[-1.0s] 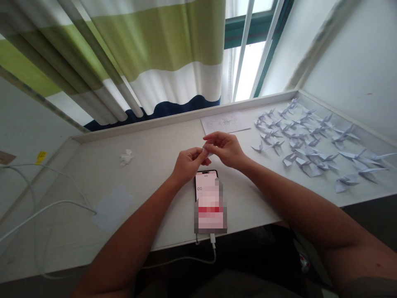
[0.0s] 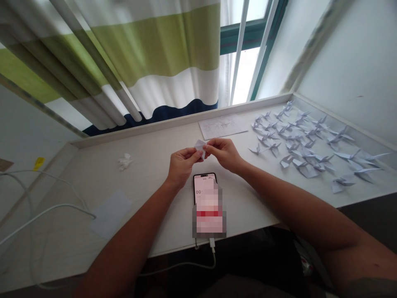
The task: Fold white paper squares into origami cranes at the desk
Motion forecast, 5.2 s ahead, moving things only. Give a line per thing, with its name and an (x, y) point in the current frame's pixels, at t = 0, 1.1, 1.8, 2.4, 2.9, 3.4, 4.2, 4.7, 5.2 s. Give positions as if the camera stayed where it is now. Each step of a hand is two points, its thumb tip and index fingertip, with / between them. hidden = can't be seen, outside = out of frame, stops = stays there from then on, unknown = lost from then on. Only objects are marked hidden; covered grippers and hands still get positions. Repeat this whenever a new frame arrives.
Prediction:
left hand: (206, 151)/(202, 152) (211, 153)/(211, 161) (212, 158)/(211, 162) (213, 156)/(212, 163) (207, 151)/(209, 157) (209, 151)/(209, 161) (212, 154)/(211, 160) (201, 147)/(201, 151) (204, 151)/(197, 146)
right hand: (202, 146)/(204, 152) (200, 147)/(206, 156) (202, 144)/(211, 154) (201, 146)/(203, 154) (203, 144)/(202, 149) (200, 149)/(204, 156) (199, 153)/(202, 156) (201, 150)/(195, 143) (200, 153)/(200, 150)

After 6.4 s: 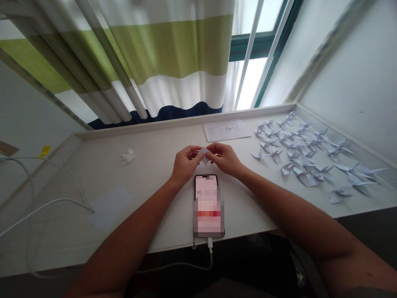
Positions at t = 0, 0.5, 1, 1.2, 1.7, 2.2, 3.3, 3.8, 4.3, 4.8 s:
right hand: (203, 154)/(205, 154) (202, 152)/(205, 152) (203, 152)/(205, 150) (205, 152)/(205, 151) (204, 151)/(205, 149) (205, 149)/(206, 150) (203, 150)/(203, 152) (204, 150)/(203, 151) (207, 146)/(207, 148) (204, 150)/(204, 151)

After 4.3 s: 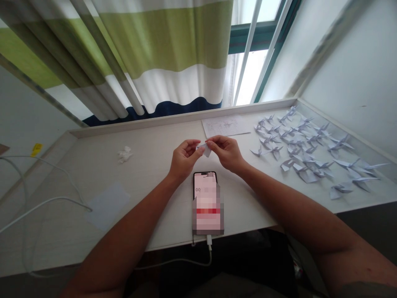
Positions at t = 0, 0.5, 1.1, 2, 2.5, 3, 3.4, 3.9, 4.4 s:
partly folded white origami paper: (205, 149) (204, 152) (203, 149) (205, 152) (206, 152) (202, 152) (201, 148) (201, 151) (195, 151)
left hand: (207, 148)/(201, 144) (203, 147)/(200, 143) (201, 142)/(202, 148) (206, 147)/(203, 152) (206, 149)/(205, 151) (202, 147)/(199, 151) (202, 148)/(197, 148) (202, 153)/(200, 151) (195, 148)/(196, 146)
right hand: (206, 143)/(206, 144) (202, 147)/(203, 148) (204, 144)/(205, 146) (204, 144)/(205, 152) (205, 144)/(205, 149) (203, 146)/(202, 147) (201, 152)/(199, 145) (204, 147)/(206, 147) (201, 158)/(195, 157)

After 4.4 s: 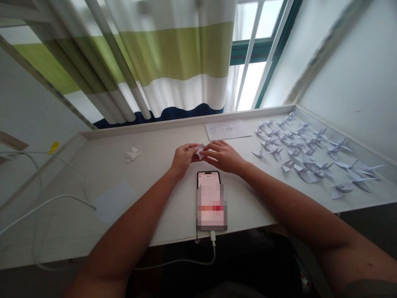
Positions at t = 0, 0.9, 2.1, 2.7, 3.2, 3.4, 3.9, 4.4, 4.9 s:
partly folded white origami paper: (200, 151) (203, 149) (205, 156) stops
left hand: (199, 148)/(201, 146) (205, 152)/(205, 141) (204, 153)/(204, 148) (209, 163)/(209, 160) (206, 162)/(206, 161) (208, 162)/(207, 161) (206, 163)/(209, 160) (205, 162)/(209, 159) (203, 162)/(206, 158)
right hand: (205, 157)/(199, 157) (207, 151)/(208, 154) (208, 152)/(208, 155) (212, 154)/(209, 151) (216, 154)/(210, 156) (215, 157)/(208, 156) (212, 161)/(208, 162) (211, 159)/(209, 160) (214, 158)/(209, 154)

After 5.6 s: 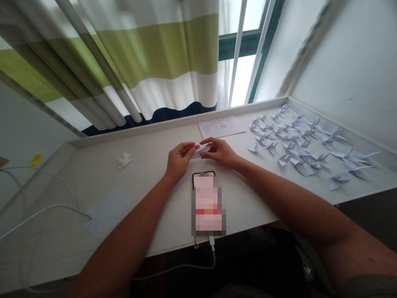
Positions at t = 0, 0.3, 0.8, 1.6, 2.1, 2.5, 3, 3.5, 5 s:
left hand: (199, 148)/(195, 144) (201, 150)/(197, 148) (199, 148)/(194, 150) (208, 155)/(200, 153) (205, 150)/(201, 151) (204, 149)/(199, 151) (195, 144)/(192, 148) (204, 146)/(202, 152) (209, 151)/(206, 157)
right hand: (199, 155)/(199, 145) (199, 153)/(199, 141) (198, 153)/(201, 150) (198, 149)/(202, 149) (200, 149)/(202, 149) (200, 146)/(202, 149) (198, 151)/(199, 152) (200, 146)/(205, 152) (200, 144)/(203, 151)

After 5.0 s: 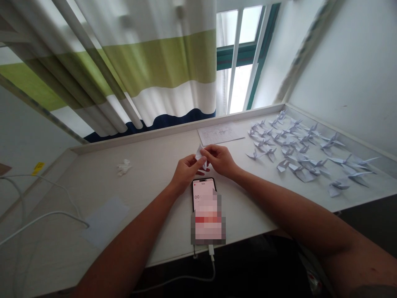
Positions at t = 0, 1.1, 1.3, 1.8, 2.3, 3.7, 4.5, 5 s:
left hand: (208, 157)/(205, 164) (206, 156)/(205, 162) (207, 157)/(205, 163) (208, 160)/(205, 166) (209, 163)/(207, 165) (201, 158)/(200, 160) (201, 155)/(198, 160) (198, 157)/(199, 153)
right hand: (199, 151)/(202, 157) (199, 154)/(201, 159) (199, 154)/(201, 158) (201, 152)/(202, 158) (197, 158)/(200, 161) (201, 151)/(206, 159) (206, 142)/(207, 155) (199, 152)/(200, 147)

